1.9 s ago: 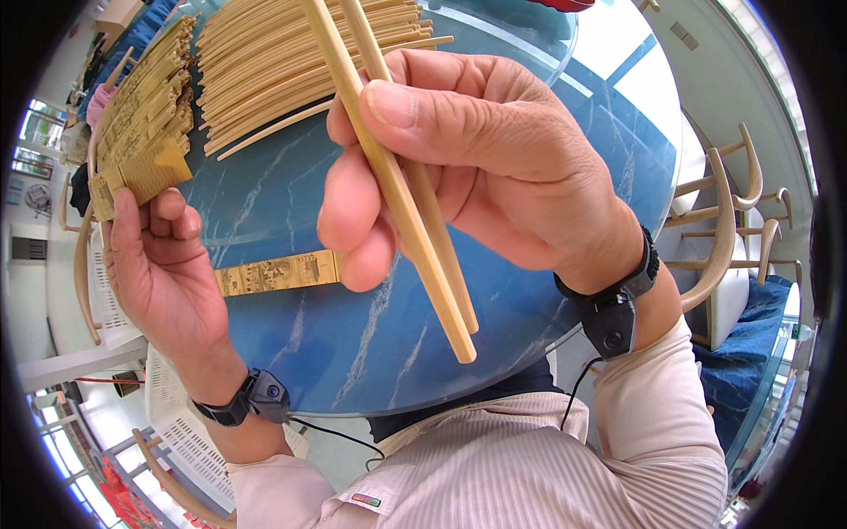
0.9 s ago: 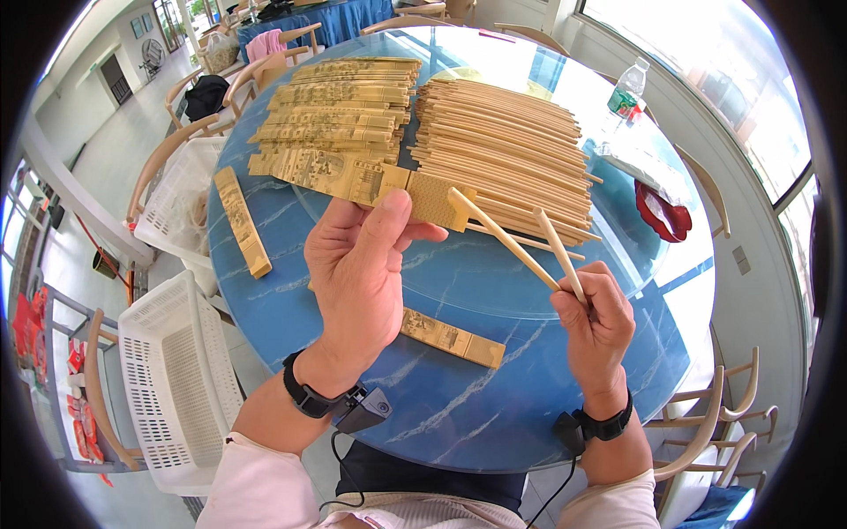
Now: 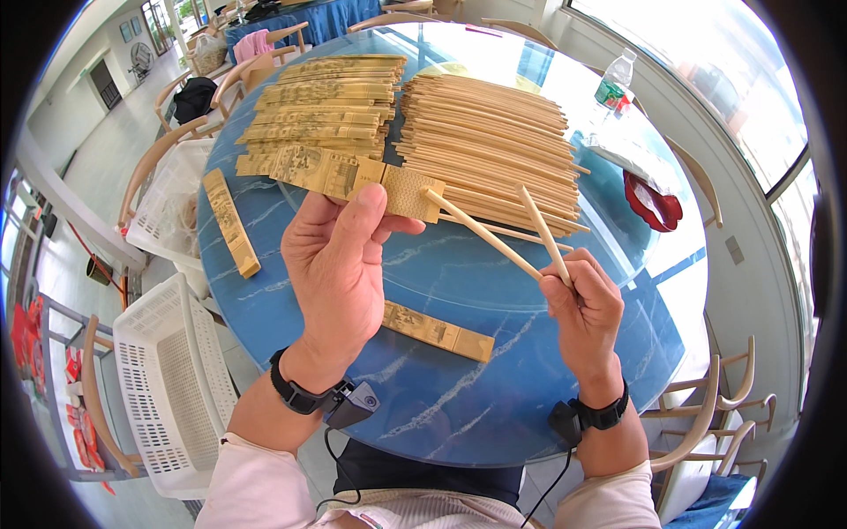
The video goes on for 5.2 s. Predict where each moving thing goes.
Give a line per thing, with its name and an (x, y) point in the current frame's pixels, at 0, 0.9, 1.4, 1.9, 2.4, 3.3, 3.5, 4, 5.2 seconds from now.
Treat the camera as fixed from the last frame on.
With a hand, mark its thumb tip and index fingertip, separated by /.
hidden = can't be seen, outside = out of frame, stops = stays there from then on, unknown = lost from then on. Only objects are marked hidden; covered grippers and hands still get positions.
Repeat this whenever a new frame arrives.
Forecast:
printed gold paper chopstick sleeve: (331, 173) (333, 173) (360, 166) (368, 175) (364, 176) (343, 148) (351, 146) (430, 162) (356, 216)
pair of wooden chopsticks: (532, 257) (534, 264) (525, 276) (513, 282) (510, 266) (467, 270) (458, 268) (500, 291) hidden
left hand: (363, 191)/(374, 162) (357, 197)/(367, 159) (370, 201)/(370, 210) (370, 208)/(375, 215) (381, 204)/(380, 225) (374, 201)/(386, 203) (380, 208)/(397, 204) (489, 281)/(489, 271) (368, 191)/(400, 252)
right hand: (539, 279)/(547, 281) (543, 275)/(538, 289) (530, 286)/(524, 300) (520, 291)/(515, 311) (523, 280)/(525, 300) (494, 314)/(494, 325) (495, 317)/(485, 344) (483, 325)/(475, 306) (464, 345)/(462, 341)

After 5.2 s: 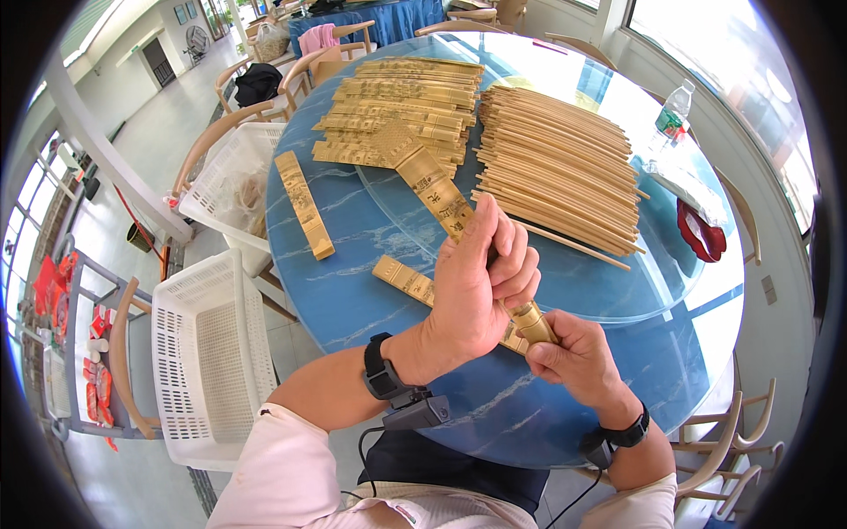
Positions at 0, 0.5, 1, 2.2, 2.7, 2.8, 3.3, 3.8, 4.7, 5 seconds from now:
printed gold paper chopstick sleeve: (450, 212) (451, 228) (471, 250) (499, 203) (548, 348) (555, 368) (505, 233) (506, 245) (451, 87) hidden
pair of wooden chopsticks: hidden (537, 299) (544, 331) hidden hidden hidden hidden hidden hidden hidden
left hand: (473, 189)/(496, 248) (406, 150)/(428, 191) (428, 163)/(450, 209) (538, 228)/(531, 212) (572, 344)/(569, 305) (574, 354)/(574, 314) (467, 181)/(470, 170) (424, 159)/(429, 173) (475, 95)/(472, 106) (422, 92)/(417, 101)
right hand: (529, 346)/(525, 342) (567, 333)/(549, 300) (553, 331)/(530, 309) (555, 314)/(560, 311) (548, 327)/(546, 317) (549, 327)/(545, 317) (555, 330)/(564, 324) (571, 315)/(578, 321) (568, 290)/(574, 318) (571, 287)/(579, 311)

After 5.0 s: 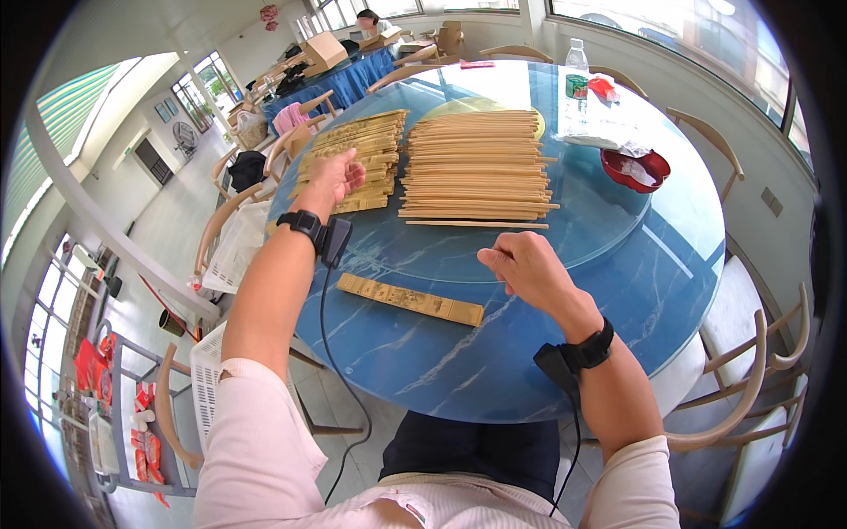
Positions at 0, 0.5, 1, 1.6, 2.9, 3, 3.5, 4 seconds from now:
pair of wooden chopsticks: hidden (479, 221) (473, 226) (467, 234) (459, 248) (455, 260) (453, 231) (488, 222)
left hand: (352, 148)/(353, 155) (401, 213)/(401, 208) (414, 227)/(414, 219) (406, 239)/(404, 234) (403, 258)/(401, 252) (403, 257)/(401, 252) (416, 212)/(417, 193) (458, 176)/(466, 145)
right hand: (480, 255)/(502, 274) (484, 257)/(503, 268) (501, 242)/(519, 253) (517, 227)/(531, 237) (503, 237)/(513, 239) (493, 241)/(500, 235) (472, 249)/(480, 240) (482, 232)/(475, 243)

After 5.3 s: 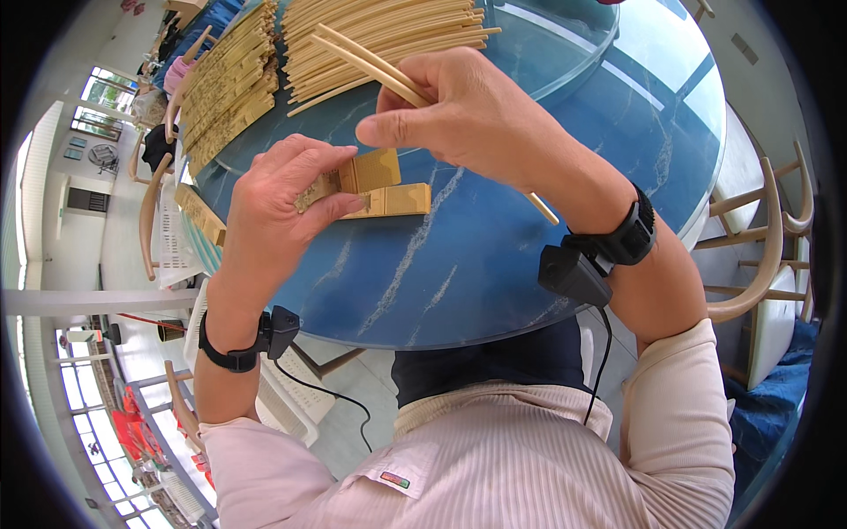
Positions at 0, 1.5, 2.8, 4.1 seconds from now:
printed gold paper chopstick sleeve: (324, 185) (225, 100) (222, 99) (285, 89)
left hand: (351, 206)/(349, 152) (266, 122)/(251, 81) (257, 127)/(245, 86) (340, 113)/(342, 111)
right hand: (371, 126)/(399, 126) (409, 104)/(420, 84) (407, 103)/(418, 93) (399, 112)/(404, 98)

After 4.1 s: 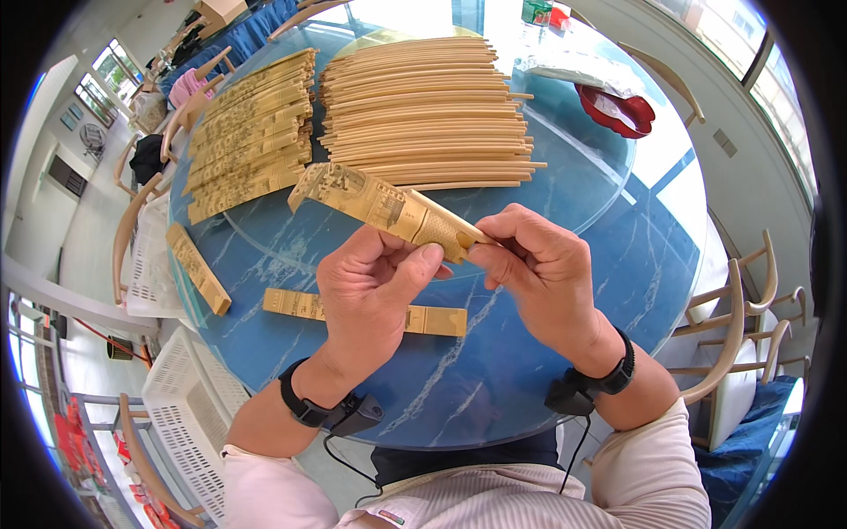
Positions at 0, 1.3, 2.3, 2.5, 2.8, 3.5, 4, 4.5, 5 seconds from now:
pair of wooden chopsticks: (479, 242) (425, 227) (402, 213) (400, 215) (426, 243) (424, 268) hidden hidden hidden
printed gold paper chopstick sleeve: (371, 201) (285, 160) (281, 159) (279, 157) (326, 166) (301, 210) (319, 253) (318, 225) (240, 160)
left hand: (421, 243)/(421, 240) (322, 175)/(339, 165) (306, 162)/(322, 154) (305, 165)/(320, 156) (360, 190)/(382, 181) (264, 171)/(293, 150) (237, 173)/(260, 186) (290, 172)/(324, 180) (265, 148)/(284, 151)
right hand: (471, 251)/(477, 238) (463, 259)/(465, 241) (465, 251)/(448, 234) (469, 247)/(448, 234) (458, 255)/(447, 255) (444, 278)/(447, 293) (425, 307)/(440, 322) (441, 284)/(443, 289) (459, 256)/(457, 251)

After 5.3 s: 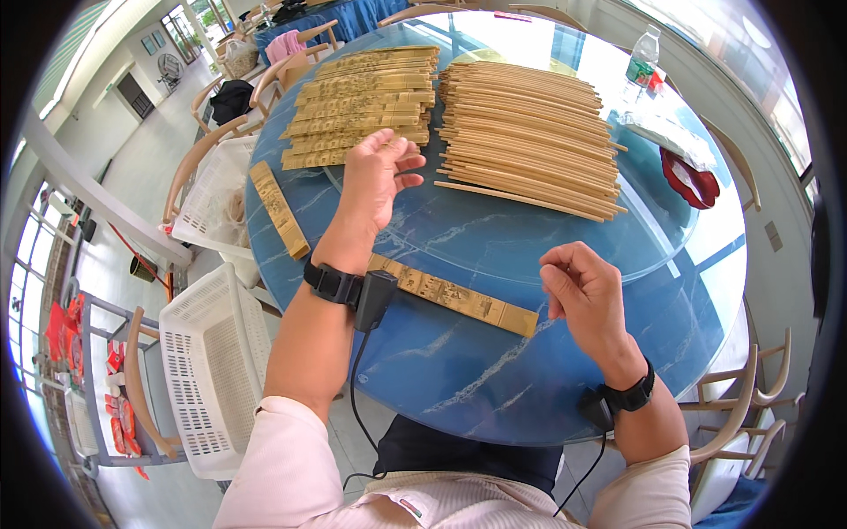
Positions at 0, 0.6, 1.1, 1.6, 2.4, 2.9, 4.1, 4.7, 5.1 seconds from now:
pair of wooden chopsticks: hidden (535, 199) (533, 208) (558, 226) (558, 225) (603, 213) (609, 266) (636, 238) (602, 230)
printed gold paper chopstick sleeve: (441, 291) (441, 291) (441, 291) (441, 291) (441, 291) (441, 291) (458, 295) (528, 223) (496, 208)
left hand: (400, 138)/(397, 135) (434, 193)/(434, 177) (444, 204)/(446, 188) (451, 205)/(450, 194) (449, 230)/(444, 218) (483, 208)/(478, 203) (481, 322)/(495, 292) (545, 308)/(539, 287) (523, 234)/(533, 226)
right hand: (546, 270)/(545, 268) (549, 261)/(549, 267) (576, 237)/(574, 245) (634, 203)/(628, 210) (631, 203)/(625, 211) (589, 226)/(611, 198) (610, 220)/(596, 247) (586, 245)/(600, 240) (584, 246)/(589, 233)

